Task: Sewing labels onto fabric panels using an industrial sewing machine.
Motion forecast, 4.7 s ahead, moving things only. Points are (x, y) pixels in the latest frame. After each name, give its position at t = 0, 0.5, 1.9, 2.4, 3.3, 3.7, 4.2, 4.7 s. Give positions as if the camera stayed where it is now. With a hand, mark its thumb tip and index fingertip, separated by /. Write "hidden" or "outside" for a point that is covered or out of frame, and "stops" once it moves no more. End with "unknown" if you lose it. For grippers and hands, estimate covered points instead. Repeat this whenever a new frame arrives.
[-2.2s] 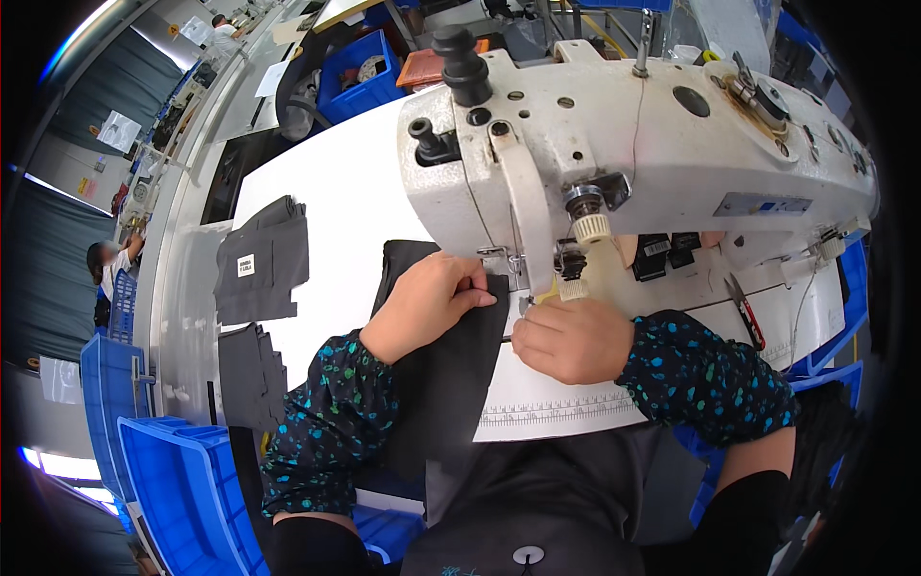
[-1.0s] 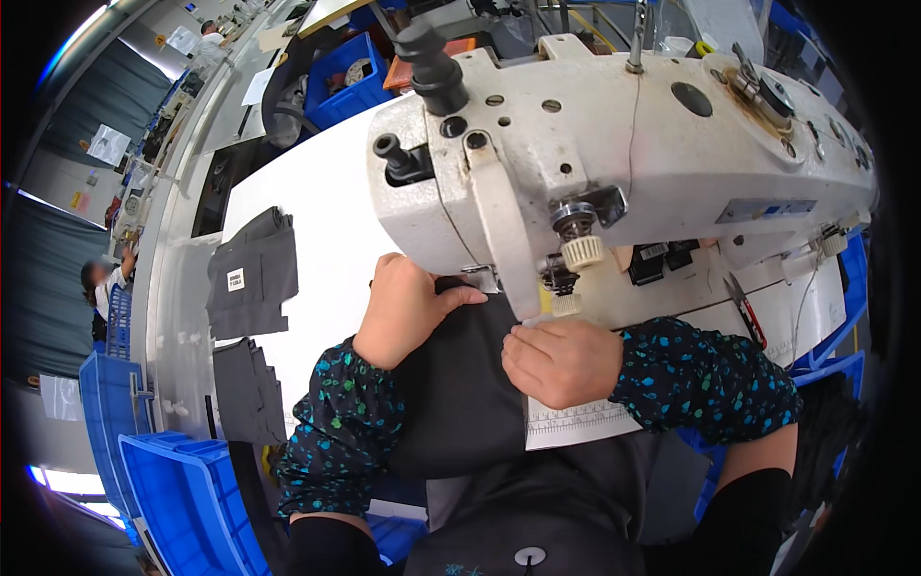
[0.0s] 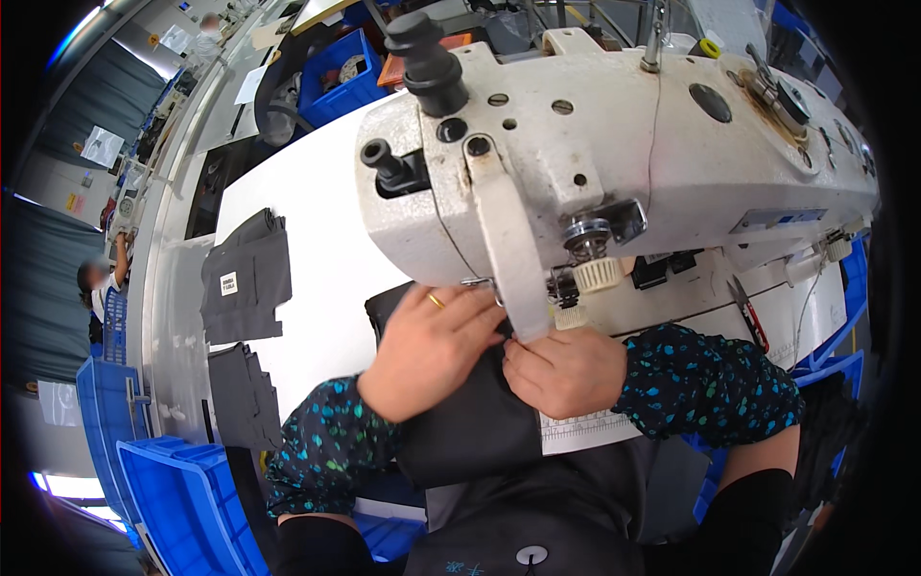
black fabric pouch lining: (463, 392) (463, 396) (463, 384) (456, 376) (465, 371) (468, 367) (463, 341) (447, 321)
left hand: (484, 339)/(496, 308) (487, 356)/(508, 309) (490, 357)/(509, 314) (490, 470)/(502, 456) (460, 329)/(467, 314) (471, 227)/(474, 206) (463, 231)/(466, 210) (447, 246)/(450, 224)
right hand: (531, 382)/(520, 361) (535, 385)/(521, 360) (539, 379)/(524, 354) (535, 485)/(529, 475) (544, 460)/(537, 442) (543, 449)/(537, 440) (538, 403)/(529, 392) (528, 348)/(533, 341)

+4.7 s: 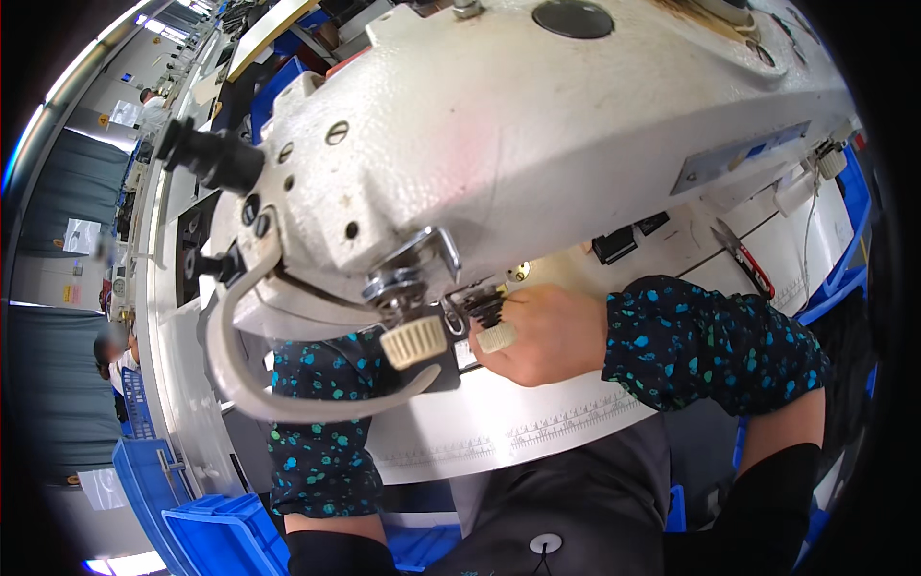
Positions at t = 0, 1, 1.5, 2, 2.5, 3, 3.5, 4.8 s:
black fabric pouch lining: (417, 338) (429, 327) (414, 298) (354, 242) (392, 397) (404, 380) (406, 385) (407, 373)
left hand: (405, 261)/(403, 238) (447, 252)/(443, 227) (431, 207)/(409, 169) (420, 223)/(416, 198) (435, 325)/(412, 305) (463, 321)/(442, 297) (473, 332)/(447, 316) (457, 290)/(455, 260)
right hand: (503, 349)/(507, 341) (505, 337)/(499, 317) (495, 316)/(528, 287) (502, 382)/(467, 349) (514, 407)/(464, 368) (512, 371)/(490, 361) (516, 376)/(495, 363) (520, 352)/(497, 342)

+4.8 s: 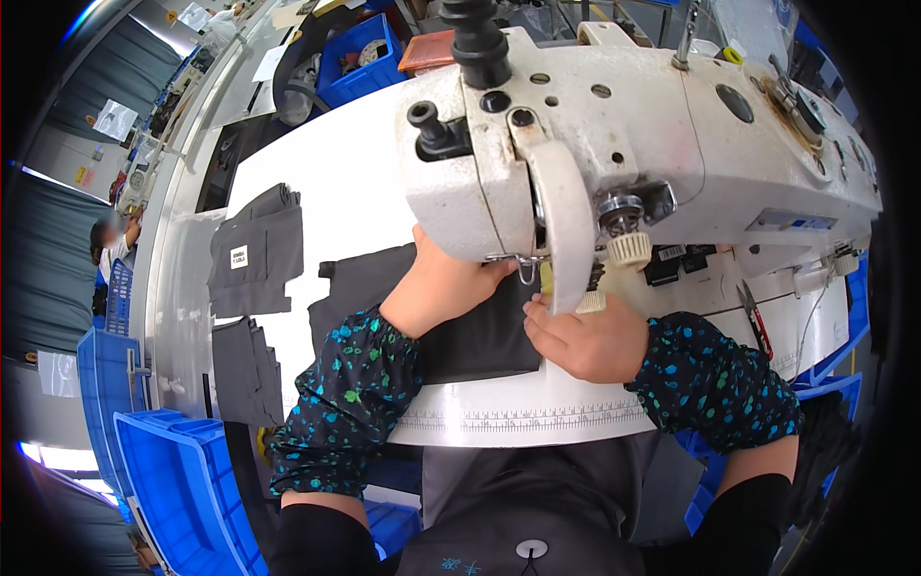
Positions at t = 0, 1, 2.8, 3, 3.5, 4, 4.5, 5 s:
black fabric pouch lining: (439, 334) (402, 301) (393, 272) (394, 271) (394, 271) (393, 272) (390, 270) (388, 264)
left hand: (507, 271)/(514, 243) (498, 351)/(510, 317) (488, 342)/(518, 305) (490, 338)/(517, 304) (494, 327)/(517, 300) (488, 326)/(519, 304) (492, 322)/(516, 297) (491, 301)/(513, 285)
right hand: (553, 343)/(536, 328) (546, 369)/(540, 358) (552, 311)/(545, 299) (556, 318)/(558, 300) (561, 325)/(568, 311) (561, 324)/(581, 318) (558, 315)/(574, 307) (557, 302)/(565, 290)

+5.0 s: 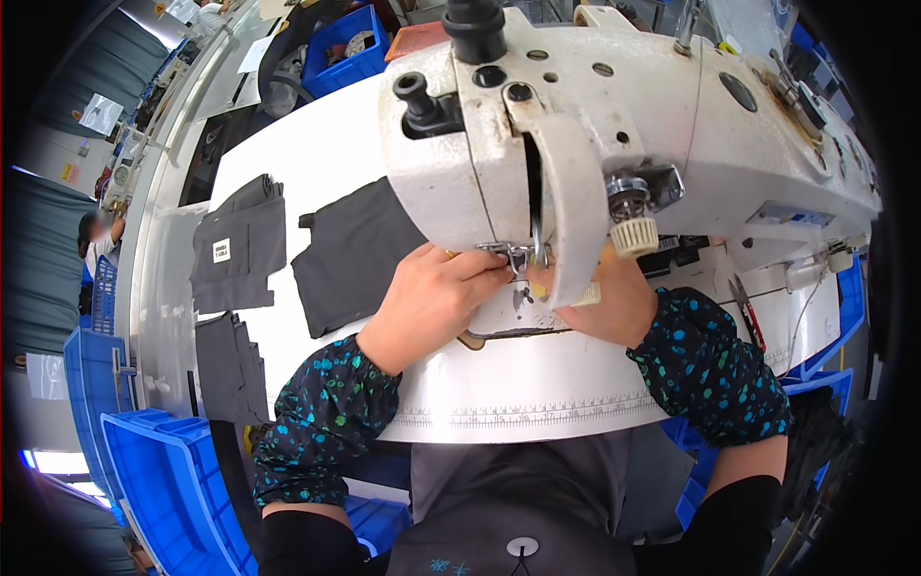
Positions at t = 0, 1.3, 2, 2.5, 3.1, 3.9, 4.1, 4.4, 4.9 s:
black fabric pouch lining: (371, 256) (368, 248) (395, 351) (415, 396) (418, 405) (436, 396) (442, 398) (432, 381) (439, 311)
left hand: (478, 294)/(501, 277) (454, 265)/(445, 260) (316, 348)/(322, 344) (420, 337)/(411, 319) (412, 336)/(407, 334) (431, 336)/(431, 338) (433, 328)/(432, 331) (452, 306)/(450, 307) (492, 260)/(492, 234)
right hand: (546, 295)/(554, 283) (550, 278)/(562, 275) (502, 390)/(474, 324) (482, 440)/(452, 396) (494, 380)/(509, 371) (507, 377)/(517, 373) (506, 379)/(513, 371) (522, 383)/(502, 370) (522, 353)/(511, 330)

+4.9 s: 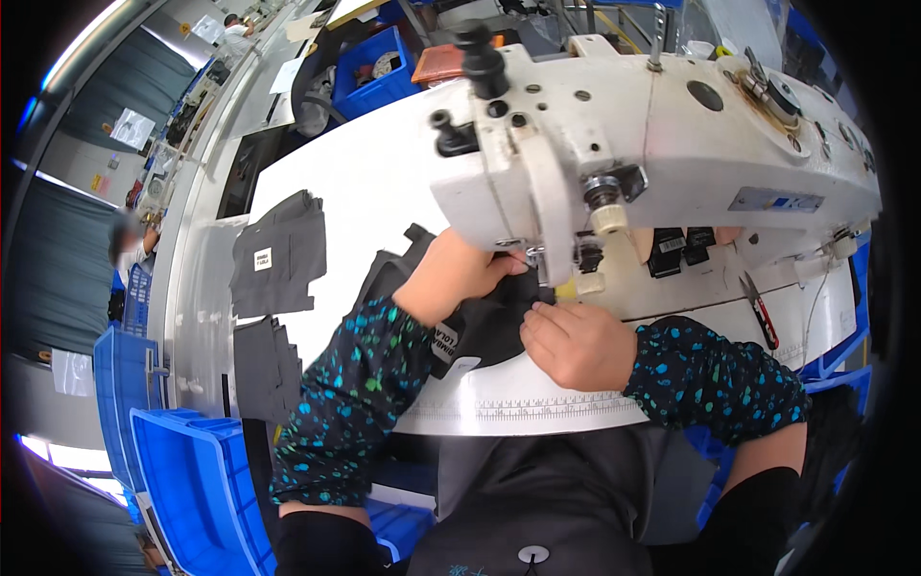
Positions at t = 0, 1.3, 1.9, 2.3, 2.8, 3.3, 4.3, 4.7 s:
black fabric pouch lining: (468, 314) (469, 299) (466, 294) (427, 281) (425, 270) (410, 243) (339, 199) (398, 268)
left hand: (517, 267)/(516, 243) (514, 256)/(507, 234) (438, 233)/(441, 220) (517, 310)/(529, 289) (515, 305)/(527, 280) (498, 269)/(508, 255) (286, 239)/(281, 229) (437, 326)/(427, 303)
right hand: (544, 352)/(534, 330) (546, 337)/(550, 332) (551, 338)/(551, 329) (549, 339)/(548, 324) (554, 338)/(557, 327) (552, 317)/(559, 318) (554, 313)/(545, 296) (552, 308)/(547, 293)

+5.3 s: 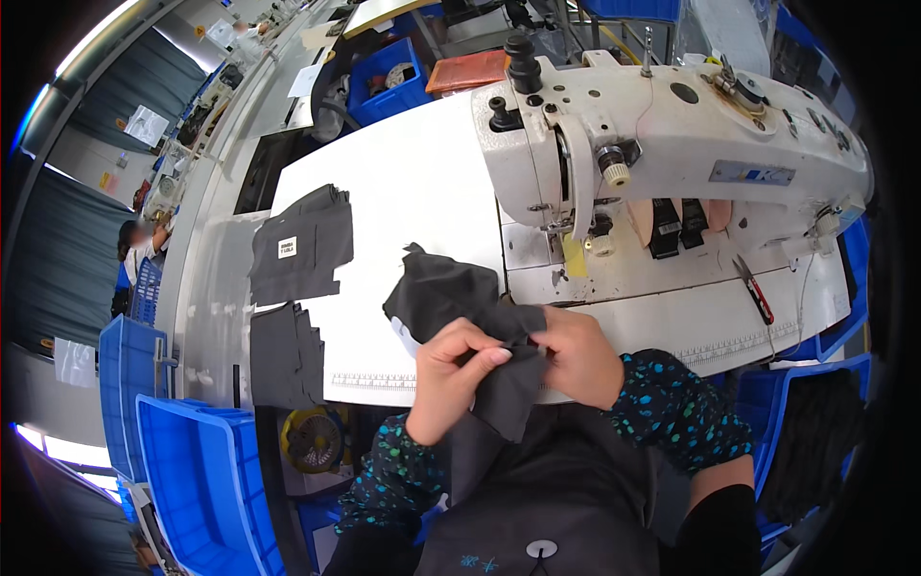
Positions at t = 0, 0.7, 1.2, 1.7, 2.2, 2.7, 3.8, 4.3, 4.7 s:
black fabric pouch lining: (468, 320) (474, 334) (471, 327) (480, 318) (486, 317) (486, 314) (483, 311) (486, 307) (487, 300)
left hand: (501, 348)/(493, 350) (458, 333)/(452, 334) (473, 341)/(462, 346) (475, 341)/(464, 338) (478, 330)/(466, 329) (477, 324)/(474, 326) (528, 257)/(521, 241) (522, 255)/(527, 239) (531, 247)/(530, 227)
right hand: (526, 356)/(518, 332) (528, 369)/(545, 349) (513, 394)/(541, 368) (529, 359)/(539, 343) (539, 352)/(546, 315) (549, 360)/(547, 346) (556, 339)/(551, 324) (559, 330)/(564, 320) (564, 319)/(568, 313)

